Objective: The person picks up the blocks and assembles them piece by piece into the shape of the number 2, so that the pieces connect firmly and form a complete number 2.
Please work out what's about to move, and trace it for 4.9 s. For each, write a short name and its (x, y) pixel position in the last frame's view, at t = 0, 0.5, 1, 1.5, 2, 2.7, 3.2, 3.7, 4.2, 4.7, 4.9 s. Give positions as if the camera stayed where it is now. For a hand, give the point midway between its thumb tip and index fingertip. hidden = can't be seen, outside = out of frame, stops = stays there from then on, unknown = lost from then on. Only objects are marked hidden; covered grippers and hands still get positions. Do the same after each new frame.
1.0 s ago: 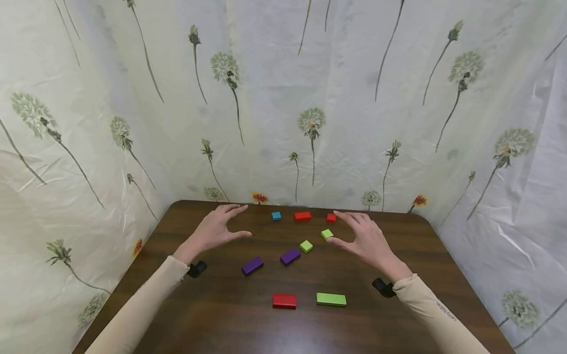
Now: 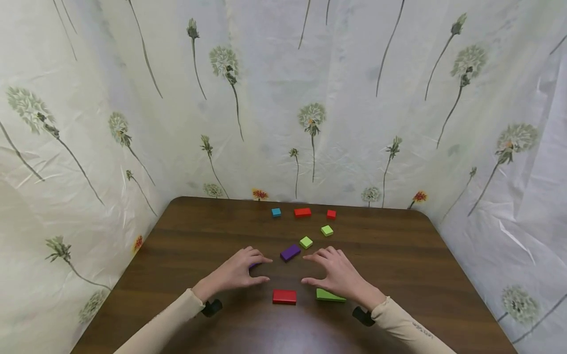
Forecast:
long lime green block: (330, 296) (330, 296) (330, 296) (330, 296) (330, 296) (330, 296) (332, 292) (331, 292) (327, 292) (321, 292) (319, 292)
left hand: (281, 269) (289, 288) (293, 292) (296, 292) stops
right hand: (313, 267) (304, 288) (303, 295) (306, 293) (307, 292) (330, 280) (341, 288) (341, 289) (337, 289) (331, 290) (330, 290)

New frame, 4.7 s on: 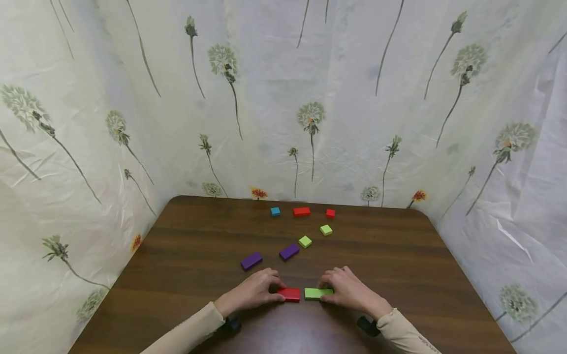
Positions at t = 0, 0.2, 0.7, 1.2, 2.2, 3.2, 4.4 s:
long lime green block: (319, 293) (317, 293) (314, 293) (314, 294) (313, 294) (306, 293) (305, 293)
left hand: (296, 290) (296, 290) (295, 290) (295, 291) (296, 290) (295, 290) (289, 261)
right hand: (330, 290) (329, 290) (325, 291) (324, 291) (319, 292) (306, 291) (307, 290)

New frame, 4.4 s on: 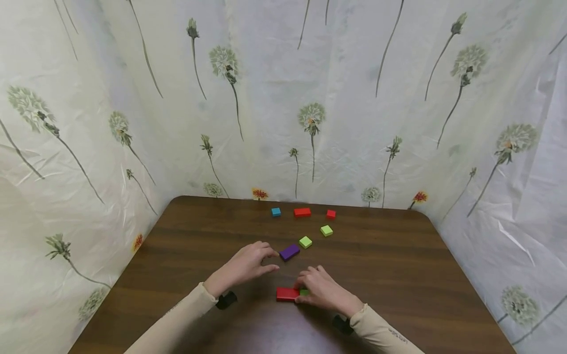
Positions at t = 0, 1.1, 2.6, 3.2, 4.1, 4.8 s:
purple rectangular block: hidden (253, 261) (263, 265) (273, 269) (280, 275) (280, 276)
left hand: (289, 261) (264, 255) (275, 262) (284, 267) (290, 273) (290, 275)

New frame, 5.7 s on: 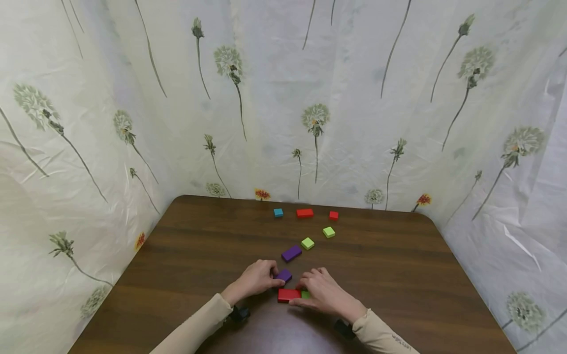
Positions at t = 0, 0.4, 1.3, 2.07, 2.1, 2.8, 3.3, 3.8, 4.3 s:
right hand: (305, 293) (310, 277) (340, 256) (342, 241) (341, 240) (320, 235) (307, 242) (307, 247) (308, 248)

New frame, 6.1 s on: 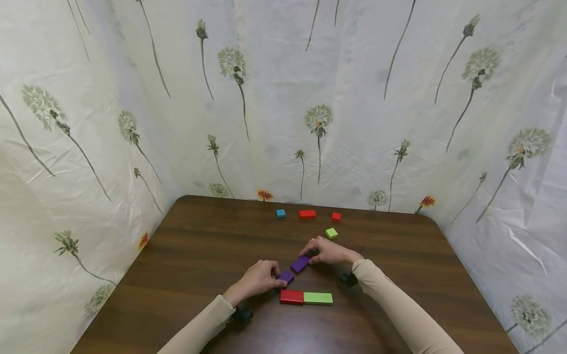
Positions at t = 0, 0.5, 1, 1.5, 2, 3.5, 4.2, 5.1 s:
right hand: (314, 256) (312, 257) (311, 258) (311, 258) (311, 258) (320, 245) (333, 234) (335, 228)

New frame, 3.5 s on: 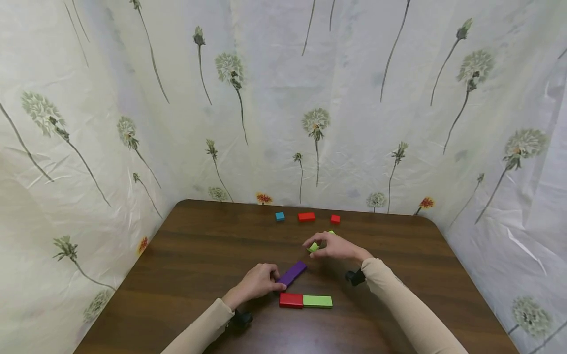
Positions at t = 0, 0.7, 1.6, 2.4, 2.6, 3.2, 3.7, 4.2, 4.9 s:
right hand: (318, 247) (332, 236) (334, 230) (328, 234) (327, 236) (324, 240) (322, 241) (321, 244) (318, 249)

